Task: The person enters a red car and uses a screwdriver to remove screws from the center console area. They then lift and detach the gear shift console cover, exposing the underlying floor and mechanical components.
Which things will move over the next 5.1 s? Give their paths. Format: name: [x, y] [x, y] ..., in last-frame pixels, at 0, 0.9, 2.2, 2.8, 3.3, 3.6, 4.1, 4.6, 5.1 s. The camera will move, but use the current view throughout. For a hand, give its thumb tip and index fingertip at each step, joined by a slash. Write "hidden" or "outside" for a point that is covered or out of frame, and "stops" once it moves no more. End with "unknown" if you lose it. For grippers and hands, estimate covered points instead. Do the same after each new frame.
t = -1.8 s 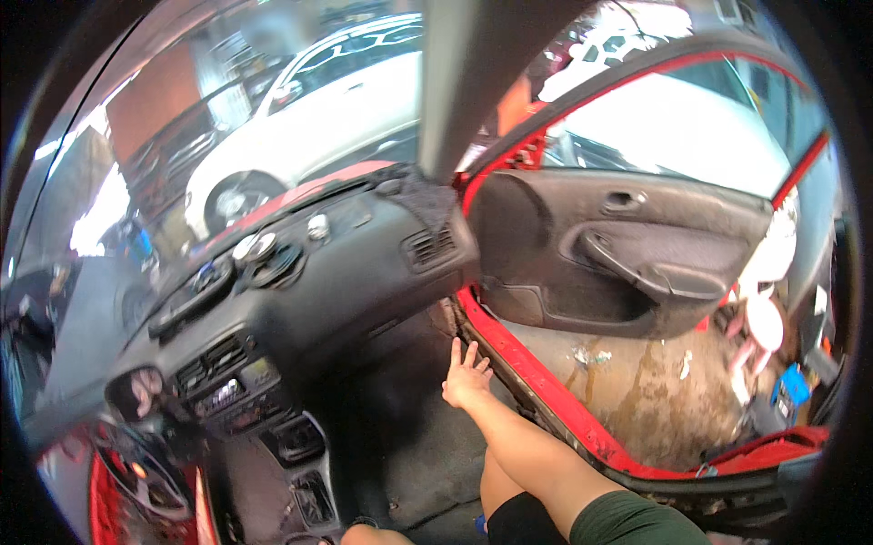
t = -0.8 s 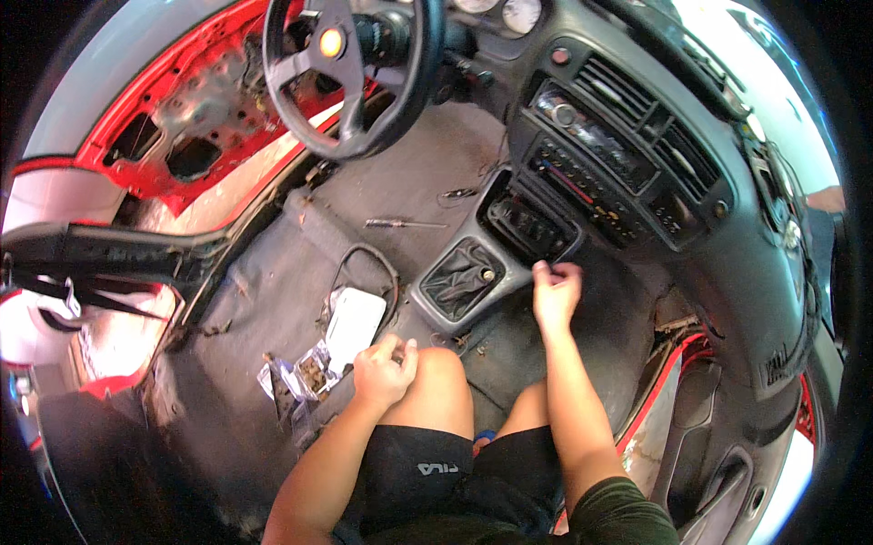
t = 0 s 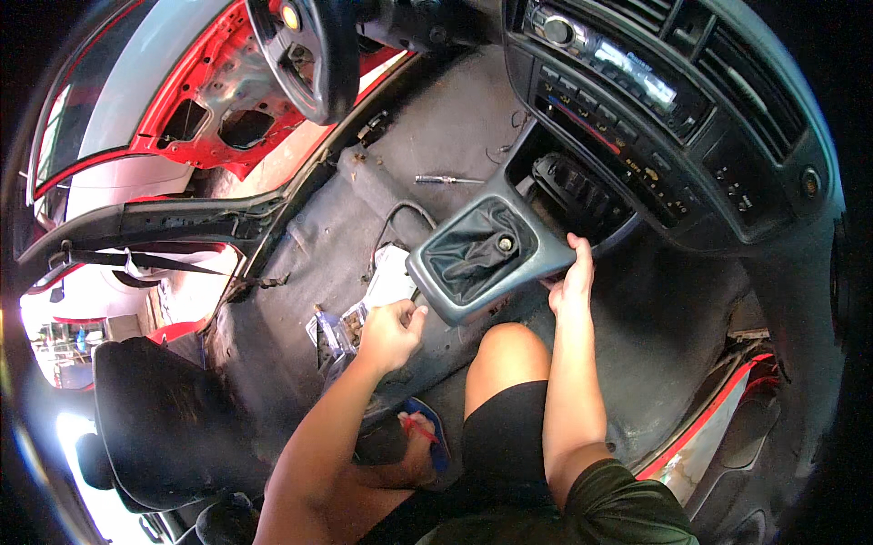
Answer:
gray gear shift console cover with black boot: [516, 226] [520, 223] [524, 247] [462, 249] [441, 313] [392, 355] [306, 359] [239, 405] [260, 391]
left hand: [424, 311]/[414, 321] [417, 268]/[425, 272] [444, 269]/[426, 265] [423, 276]/[391, 249] [394, 232]/[395, 214] [341, 244]/[345, 228] [260, 391]/[233, 363] [263, 443]/[254, 435] [302, 459]/[310, 444]
right hand: [574, 234]/[564, 238] [581, 227]/[566, 227] [595, 230]/[597, 237] [607, 241]/[578, 242] [606, 228]/[572, 231] [606, 268]/[561, 262] [496, 348]/[480, 328] [350, 356]/[378, 315] [270, 387]/[273, 326]

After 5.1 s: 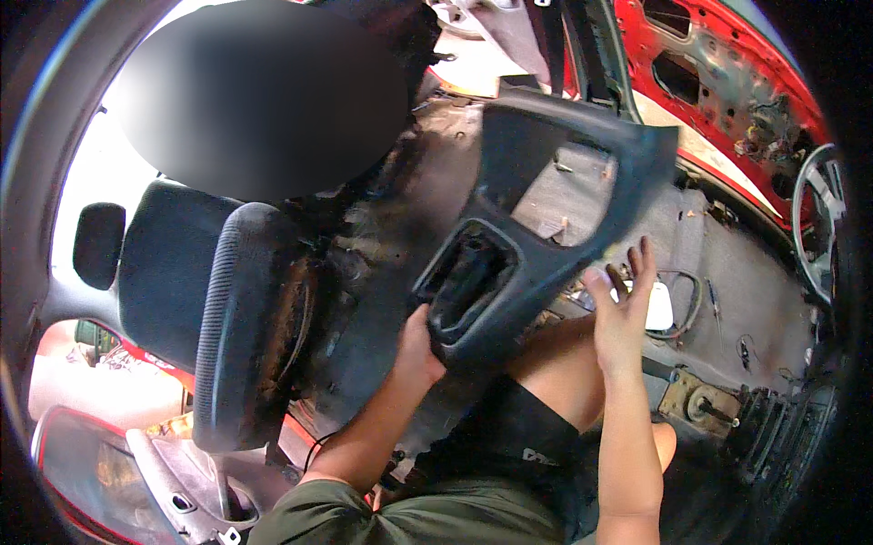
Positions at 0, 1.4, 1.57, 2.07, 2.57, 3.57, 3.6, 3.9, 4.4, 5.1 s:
gray gear shift console cover with black boot: [525, 232] outside outside outside outside outside stops
left hand: [432, 302]/[455, 301] [693, 212]/[685, 215] [677, 321]/[673, 309] [678, 351]/[655, 347] [677, 346]/[656, 341] [674, 358]/[661, 356] [674, 358]/[661, 355] [637, 363]/[625, 354] [639, 379]/[628, 369] [640, 377]/[630, 366]
right hand: [591, 272]/[642, 244] outside outside outside outside outside [539, 541]/[537, 544] outside [722, 463]/[712, 453] [693, 424]/[691, 447]

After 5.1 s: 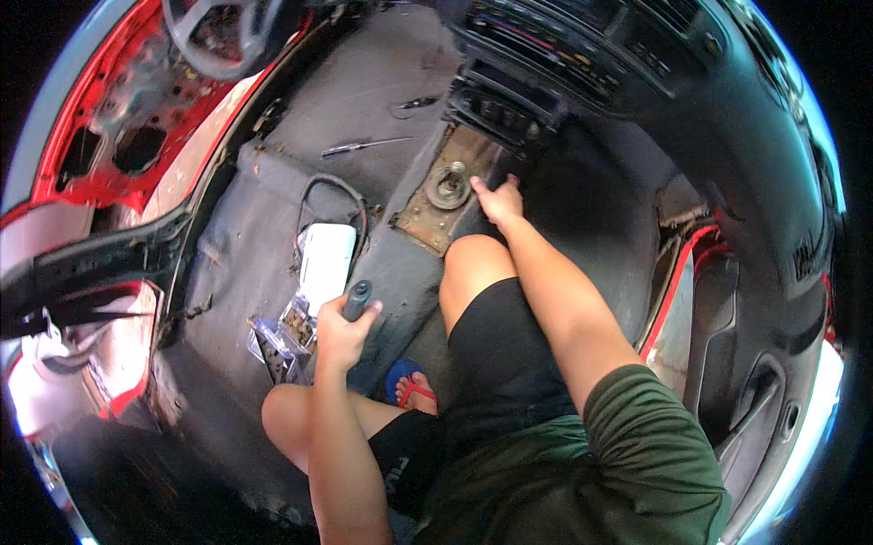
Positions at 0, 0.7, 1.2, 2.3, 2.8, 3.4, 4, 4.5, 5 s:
small metal screw: hidden [511, 213] [511, 213] [511, 213] [507, 219] [503, 226] [544, 237] [688, 170] [788, 121]
left hand: [376, 306]/[365, 314] [351, 308]/[343, 318] [353, 293]/[343, 285] [367, 268]/[351, 298] [362, 274]/[353, 291] [369, 271]/[359, 286] [377, 265]/[363, 292] [362, 265]/[349, 290] [373, 263]/[364, 284]
right hand: [478, 181]/[510, 177] [578, 254]/[605, 248] [632, 305]/[647, 307] [564, 317]/[581, 300] [493, 223]/[494, 211] [501, 239]/[498, 236] [539, 232]/[527, 238] [763, 233]/[757, 221] [796, 141]/[787, 119]

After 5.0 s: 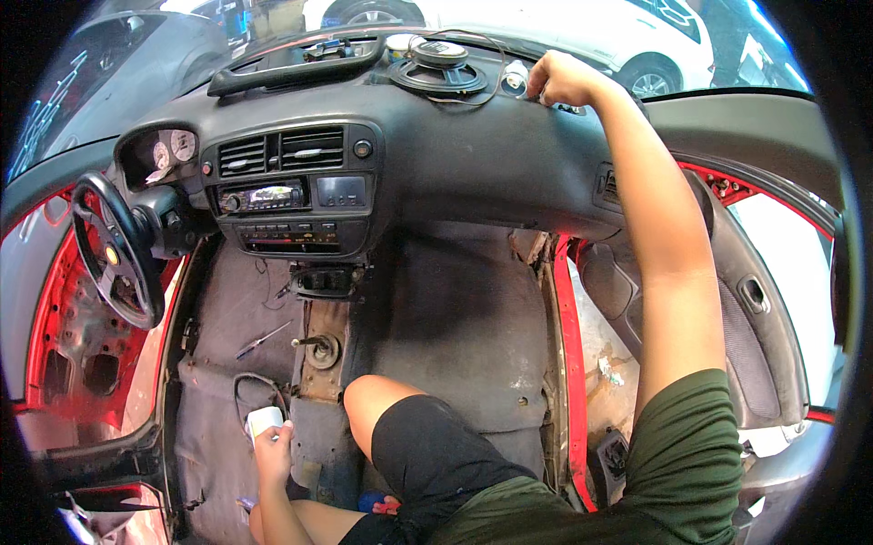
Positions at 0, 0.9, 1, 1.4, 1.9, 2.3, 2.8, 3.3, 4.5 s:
right hand: [550, 101]/[533, 92] [436, 353]/[432, 349] [431, 317]/[425, 306] [550, 110]/[560, 77] [555, 119]/[563, 84] [470, 228]/[465, 215] [368, 386]/[352, 380] [379, 397]/[380, 394] [358, 372]/[355, 371]

